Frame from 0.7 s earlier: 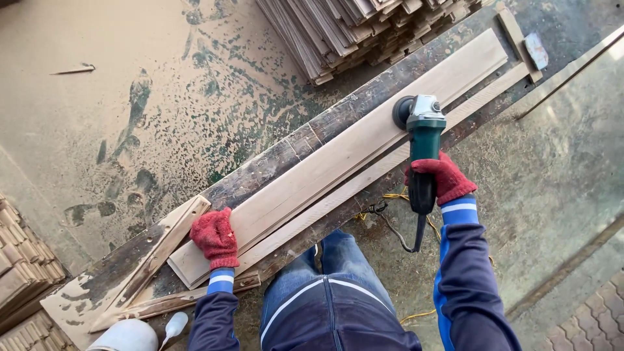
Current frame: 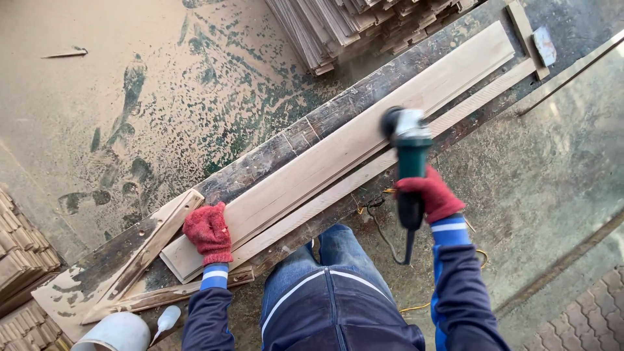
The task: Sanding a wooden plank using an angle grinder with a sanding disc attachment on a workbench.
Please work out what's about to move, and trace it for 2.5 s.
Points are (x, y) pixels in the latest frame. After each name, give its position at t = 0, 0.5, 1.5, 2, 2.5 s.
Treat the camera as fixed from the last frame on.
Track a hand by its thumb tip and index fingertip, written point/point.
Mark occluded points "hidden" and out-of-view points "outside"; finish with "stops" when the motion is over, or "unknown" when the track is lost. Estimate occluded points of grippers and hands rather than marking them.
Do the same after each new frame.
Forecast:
green angle grinder with sanding disc: (410, 162) (498, 209) (539, 215) (597, 169) (604, 121)
left hand: (220, 206)/(224, 206) (258, 197)/(248, 187) (554, 212)/(547, 204) (613, 169)/(596, 163) (605, 122)/(578, 115)
right hand: (392, 188)/(398, 168) (482, 232)/(464, 209) (528, 256)/(511, 220) (608, 206)/(573, 186) (610, 152)/(610, 134)

